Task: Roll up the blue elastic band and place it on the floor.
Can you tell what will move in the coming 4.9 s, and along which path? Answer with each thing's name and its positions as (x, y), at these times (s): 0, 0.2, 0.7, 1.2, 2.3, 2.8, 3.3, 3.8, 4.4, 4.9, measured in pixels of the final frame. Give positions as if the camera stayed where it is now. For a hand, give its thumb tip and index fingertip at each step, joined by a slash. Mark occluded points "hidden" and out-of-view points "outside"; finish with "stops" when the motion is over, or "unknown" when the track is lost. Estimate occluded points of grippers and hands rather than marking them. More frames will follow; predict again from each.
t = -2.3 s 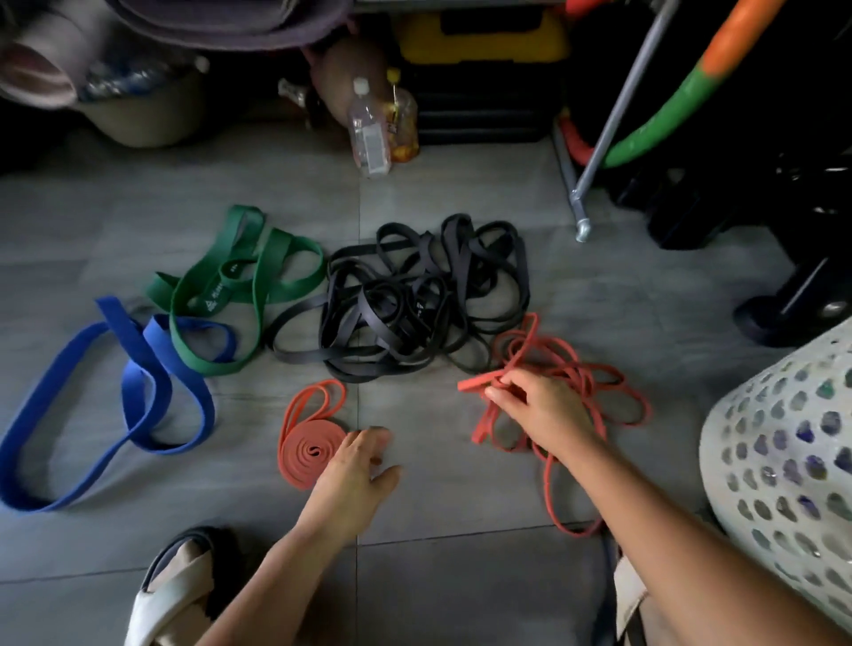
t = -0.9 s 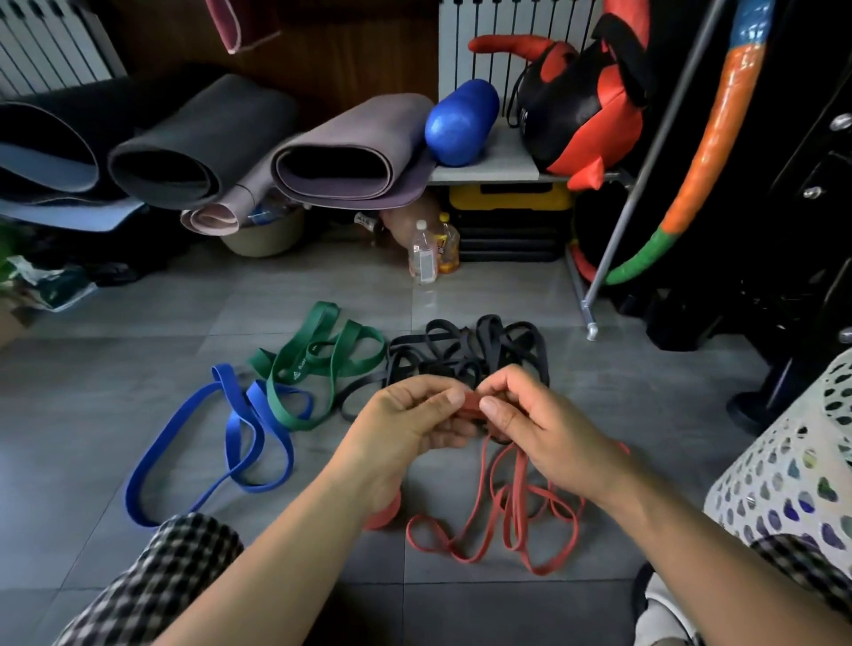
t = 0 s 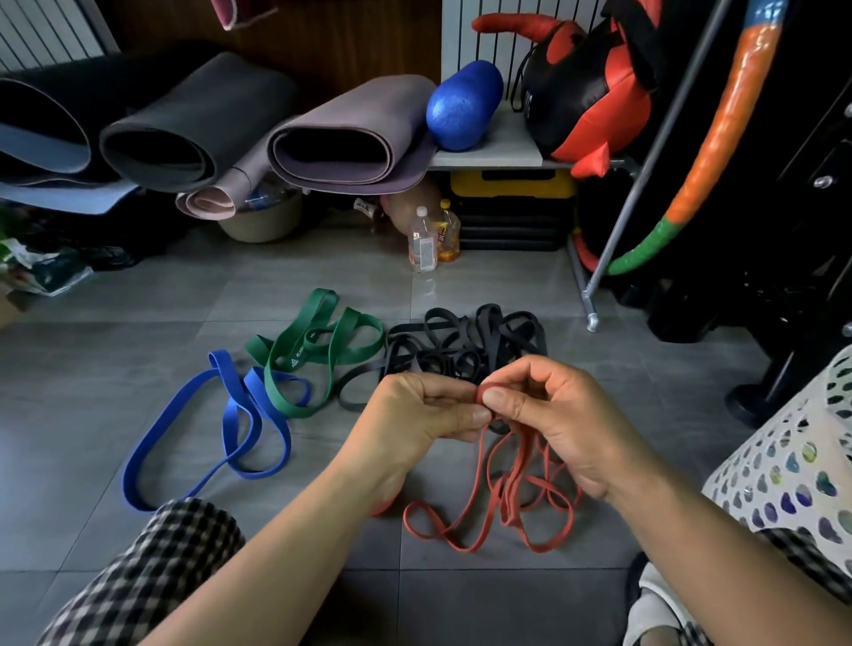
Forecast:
red elastic band: (490, 446) (490, 446) (486, 436) (493, 432) (509, 410) (507, 424) (493, 398) (495, 380) (498, 388) (487, 366)
left hand: (489, 415)/(494, 395) (494, 407)/(493, 393) (475, 392)/(482, 374) (478, 390)/(482, 392) (496, 386)/(510, 371) (486, 412)/(500, 389) (493, 398)/(490, 375) (476, 373)/(476, 360) (477, 390)/(489, 359) (476, 375)/(474, 362)
right hand: (474, 398)/(477, 389) (488, 393)/(474, 384) (479, 386)/(475, 374) (477, 394)/(476, 379) (498, 375)/(494, 357) (485, 401)/(484, 385) (484, 390)/(478, 373) (492, 384)/(487, 361) (487, 394)/(490, 382) (492, 377)/(485, 361)

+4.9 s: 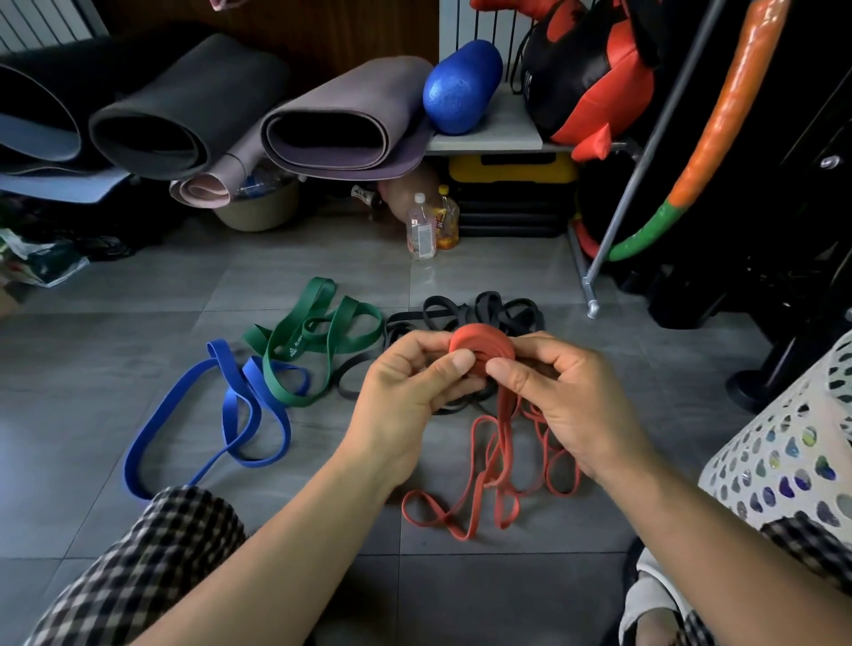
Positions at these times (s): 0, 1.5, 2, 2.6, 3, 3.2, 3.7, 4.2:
red elastic band: (482, 352) (467, 344) (474, 386) (472, 369) (477, 346) (477, 334) (486, 357) (466, 331)
left hand: (470, 360)/(469, 347) (464, 352)/(453, 342) (463, 392)/(471, 376) (460, 380)/(459, 347) (467, 358)/(464, 340) (464, 352)/(463, 341) (459, 363)/(466, 338) (446, 339)/(454, 323)
right hand: (486, 362)/(480, 346) (483, 361)/(467, 353) (478, 388)/(472, 373) (480, 374)/(483, 373) (491, 350)/(480, 337) (496, 340)/(480, 329) (486, 354)/(479, 336) (477, 348)/(474, 337)

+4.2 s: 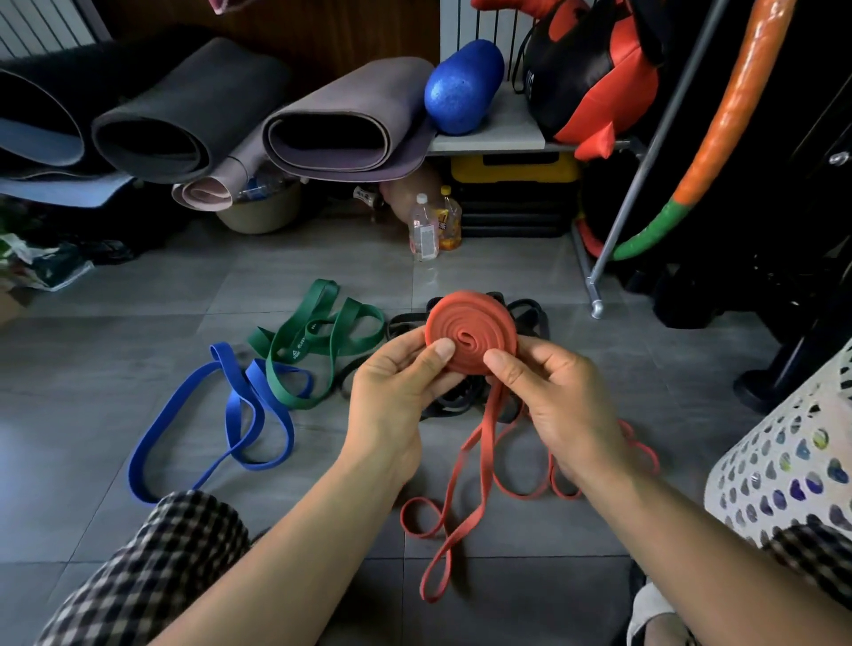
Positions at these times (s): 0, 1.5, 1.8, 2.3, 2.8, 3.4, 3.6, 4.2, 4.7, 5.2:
red elastic band: (470, 334) (476, 361) (479, 346) (478, 376) (464, 338) (469, 394) (472, 373) (470, 349) (471, 388) (467, 367)
left hand: (449, 343)/(457, 327) (449, 356)/(447, 331) (449, 345)/(454, 333) (458, 384)/(462, 341) (440, 346)/(441, 328) (457, 393)/(462, 374) (455, 372)/(464, 354) (449, 352)/(452, 337) (456, 380)/(465, 362) (445, 360)/(445, 344)
right hand: (481, 351)/(478, 341) (492, 360)/(492, 329) (501, 340)/(503, 323) (492, 370)/(484, 355) (496, 349)/(491, 329) (477, 388)/(470, 362) (484, 380)/(479, 348) (508, 338)/(498, 325) (482, 387)/(472, 359) (494, 355)/(488, 340)

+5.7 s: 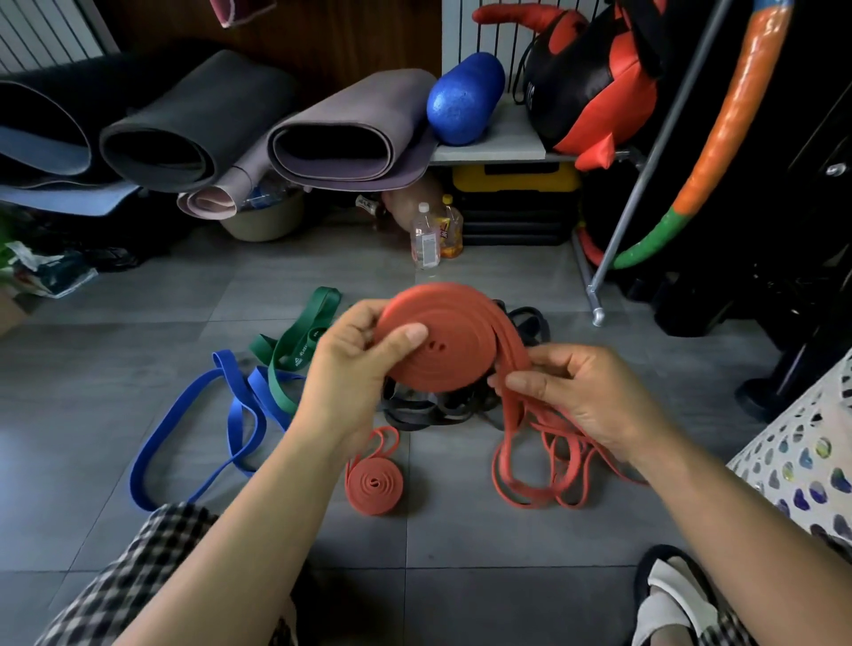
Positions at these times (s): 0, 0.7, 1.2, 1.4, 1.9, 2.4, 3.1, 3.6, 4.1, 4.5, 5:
red elastic band: (439, 340) (453, 342) (448, 389) (407, 356) (351, 335) (351, 338) (421, 376) (427, 358) (440, 356) (447, 393) (428, 368)
left hand: (430, 331)/(421, 311) (436, 332)/(435, 317) (460, 355)/(458, 337) (411, 311)/(408, 297) (331, 287)/(336, 278) (332, 289)/(334, 283) (442, 348)/(445, 330) (411, 305)/(412, 307) (425, 316)/(431, 320) (440, 324)/(449, 339) (384, 313)/(410, 330)
right hand: (502, 382)/(493, 361) (491, 356)/(485, 340) (489, 418)/(475, 374) (494, 450)/(484, 436) (559, 383)/(569, 385) (606, 360)/(641, 404) (464, 371)/(458, 354) (471, 356)/(466, 352) (475, 345)/(472, 354) (473, 357)/(465, 351) (460, 364)/(444, 362)

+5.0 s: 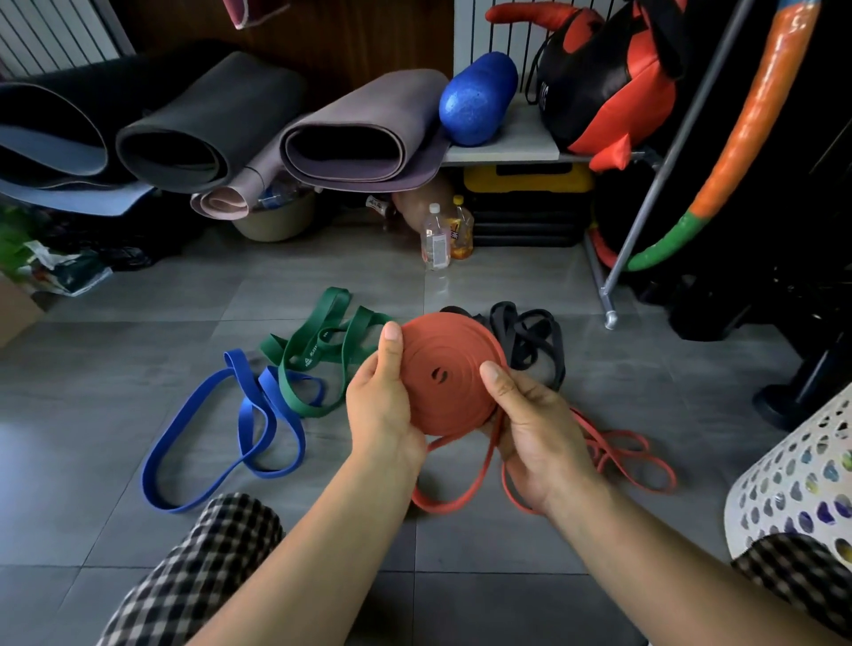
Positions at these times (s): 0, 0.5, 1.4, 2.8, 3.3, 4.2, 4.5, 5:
red elastic band: (443, 374) (466, 427) (440, 431) (365, 456) (367, 463) stops
left hand: (399, 318)/(425, 336) (480, 376)/(465, 372) (438, 386)/(427, 360) (393, 493)/(364, 497) (394, 501)/(367, 500) (393, 501)/(354, 484) (391, 500)/(357, 484) (383, 492)/(342, 483)
right hand: (477, 371)/(459, 369) (483, 382)/(466, 379) (465, 384)/(454, 406) (386, 439)/(386, 440) (388, 448)/(387, 449) (386, 444)/(383, 437) (396, 451)/(399, 443) (420, 455)/(424, 445)

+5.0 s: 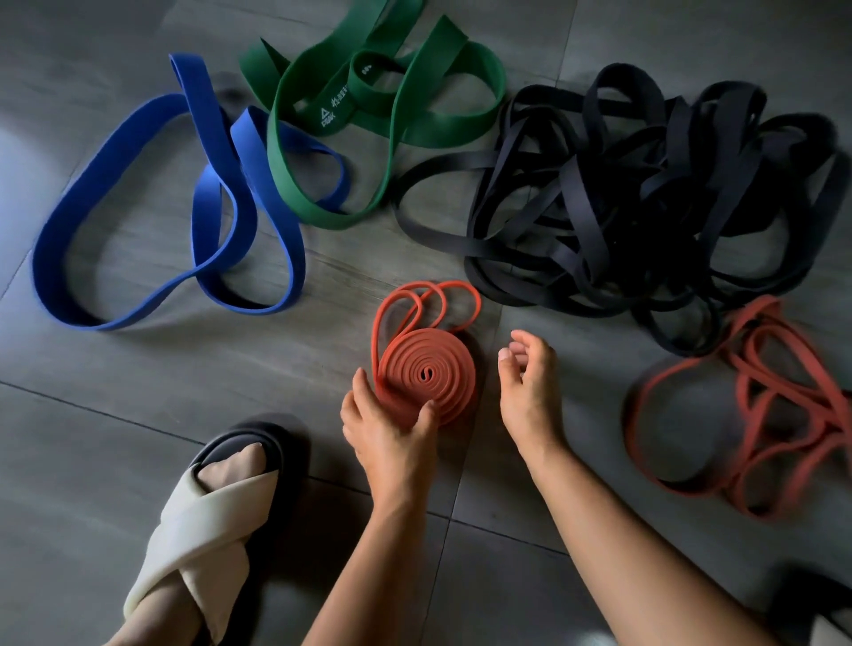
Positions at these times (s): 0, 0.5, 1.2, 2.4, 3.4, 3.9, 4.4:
red elastic band: (426, 373) (456, 423) stops
red elastic band: (752, 406) (750, 415) outside outside outside outside outside
left hand: (429, 400)/(361, 364) (526, 442)/(499, 380) unknown
right hand: (504, 350)/(513, 333) (628, 486)/(627, 478) unknown

